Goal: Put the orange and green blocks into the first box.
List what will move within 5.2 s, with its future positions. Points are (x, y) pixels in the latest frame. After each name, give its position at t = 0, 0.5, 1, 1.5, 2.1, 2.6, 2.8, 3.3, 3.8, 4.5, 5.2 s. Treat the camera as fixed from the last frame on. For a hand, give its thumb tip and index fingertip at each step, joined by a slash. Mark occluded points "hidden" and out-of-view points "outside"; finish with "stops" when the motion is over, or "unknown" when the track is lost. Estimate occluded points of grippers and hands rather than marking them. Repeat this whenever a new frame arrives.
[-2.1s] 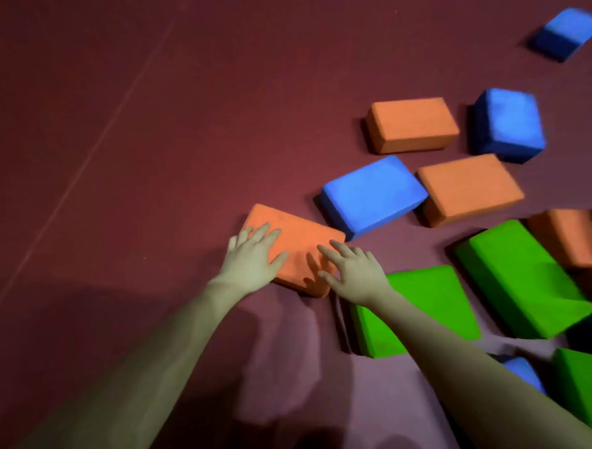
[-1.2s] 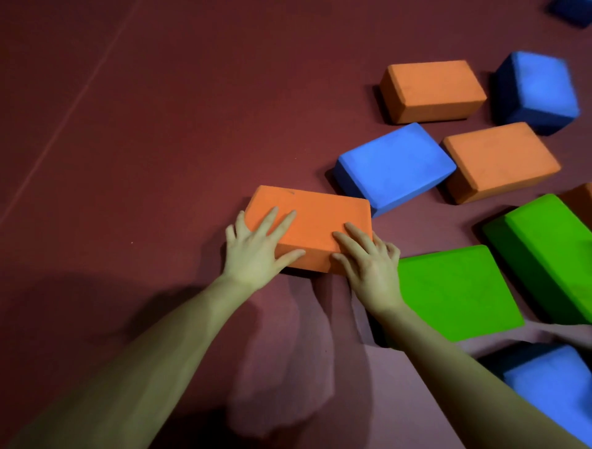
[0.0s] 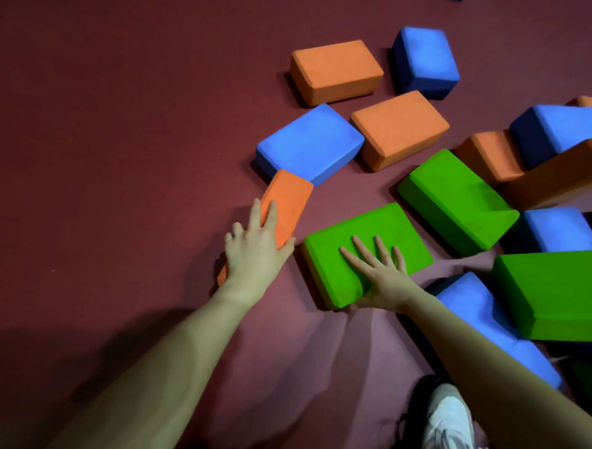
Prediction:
orange foam block: (268, 225) (252, 229) (256, 218) (263, 220) (266, 214) (280, 125) outside hidden hidden hidden outside
green foam block: (366, 255) (345, 231) (339, 210) (345, 199) (342, 179) (374, 126) outside hidden hidden hidden outside
left hand: (287, 249)/(266, 212) (272, 242)/(251, 209) (279, 222)/(257, 195) (280, 213)/(257, 189) (282, 199)/(258, 177) (305, 112)/(264, 84) outside unknown
right hand: (346, 310)/(346, 246) (333, 269)/(332, 217) (324, 225)/(328, 207) (335, 214)/(330, 193) (334, 219)/(323, 160) (366, 160)/(361, 108) outside unknown

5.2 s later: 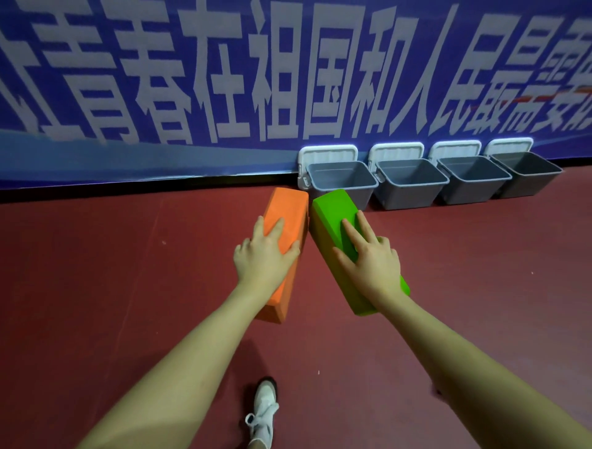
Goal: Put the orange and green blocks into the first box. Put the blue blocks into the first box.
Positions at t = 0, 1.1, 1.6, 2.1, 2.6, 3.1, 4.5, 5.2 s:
orange foam block: (280, 253) (325, 107) (324, 99) (323, 128) (320, 164) (327, 148) hidden hidden
green foam block: (352, 252) (358, 106) (348, 101) (343, 126) (334, 165) (334, 150) hidden hidden
left hand: (294, 241)/(279, 216) (331, 102)/(324, 95) (328, 98)/(323, 93) (328, 126)/(322, 124) (322, 162)/(316, 161) (326, 143)/(323, 147) (468, 204)/(482, 209) (553, 287)/(571, 296)
right hand: (335, 249)/(344, 219) (349, 107)/(354, 97) (341, 100)/(344, 95) (337, 125)/(340, 121) (332, 163)/(334, 160) (336, 147)/(337, 144) (462, 224)/(481, 228) (551, 309)/(575, 322)

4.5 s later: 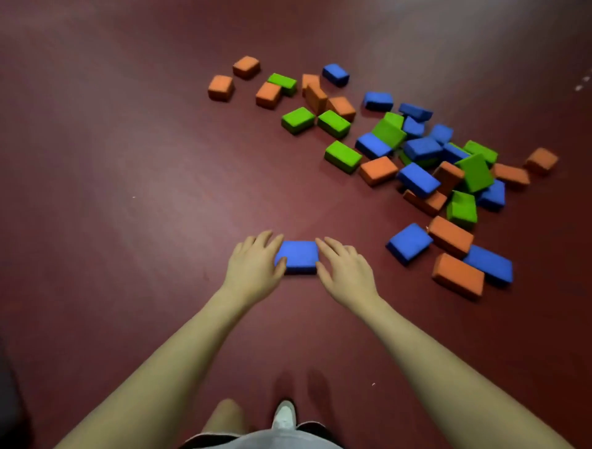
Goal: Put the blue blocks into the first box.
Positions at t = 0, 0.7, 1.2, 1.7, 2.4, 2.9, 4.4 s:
blue foam block: (297, 256) (297, 256) (297, 256) (296, 253) (296, 239) (310, 223) (406, 196)
left hand: (279, 269)/(275, 249) (308, 187)/(306, 176) (303, 220)/(297, 212) (299, 263)/(293, 245) (296, 239)/(293, 233) (312, 230)/(312, 216) (415, 194)/(407, 187)
right hand: (320, 275)/(320, 249) (336, 193)/(337, 180) (319, 223)/(316, 214) (303, 261)/(303, 247) (304, 242)/(306, 233) (320, 222)/(322, 218) (428, 206)/(432, 201)

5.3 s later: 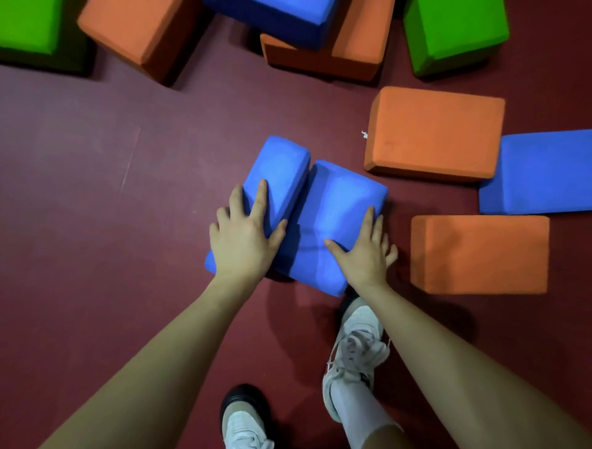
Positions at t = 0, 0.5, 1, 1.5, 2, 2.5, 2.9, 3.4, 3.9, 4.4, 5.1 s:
blue foam block: (261, 206) (225, 217) (207, 229) hidden hidden hidden hidden hidden hidden hidden outside
blue foam block: (331, 227) (309, 212) (303, 213) (145, 236) hidden hidden hidden hidden hidden hidden outside
left hand: (281, 223)/(258, 186) (243, 225)/(211, 193) (228, 232)/(192, 198) unknown
right hand: (327, 238)/(375, 208) (308, 224)/(338, 187) (281, 238)/(295, 183) unknown

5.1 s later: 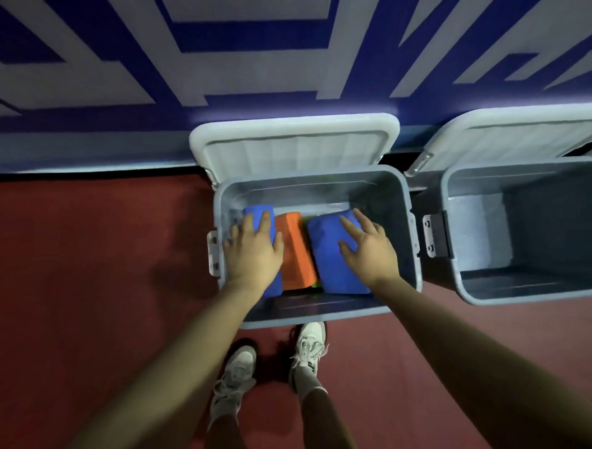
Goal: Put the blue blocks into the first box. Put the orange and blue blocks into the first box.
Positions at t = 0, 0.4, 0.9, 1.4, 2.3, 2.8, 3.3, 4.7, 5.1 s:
blue foam block: (261, 250) (237, 311) (237, 311) (237, 311) hidden hidden hidden hidden hidden
blue foam block: (340, 252) (355, 254) (355, 254) (355, 254) hidden hidden hidden hidden hidden
left hand: (276, 235)/(262, 211) (287, 234)/(276, 205) outside/(554, 436) unknown
right hand: (341, 240)/(344, 215) (360, 255)/(365, 218) outside unknown

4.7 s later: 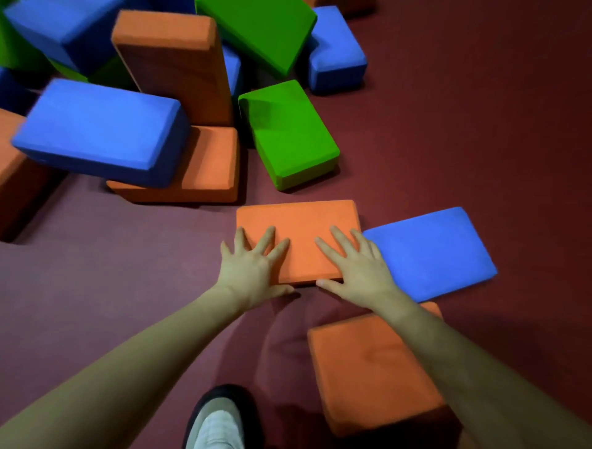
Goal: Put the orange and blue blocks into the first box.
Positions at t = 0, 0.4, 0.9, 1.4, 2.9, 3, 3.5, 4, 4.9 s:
orange foam block: (299, 241) (295, 230) (291, 208) (331, 214) (314, 212) (313, 211) (312, 211) (276, 41) hidden
blue foam block: (431, 254) (431, 254) (431, 254) (427, 260) (388, 213) (387, 212) (386, 205) (433, 113) hidden
left hand: (295, 285)/(289, 233) (280, 260)/(270, 233) (282, 244)/(296, 196) (345, 237)/(331, 199) (332, 220)/(315, 175) (331, 219)/(314, 174) (331, 219)/(315, 176) (331, 32)/outside unknown
right hand: (316, 279)/(315, 233) (312, 261)/(320, 236) (308, 224)/(320, 209) (387, 252)/(406, 227) (375, 224)/(408, 198) (373, 226)/(417, 201) (379, 226)/(420, 203) (482, 97)/(479, 68) unknown

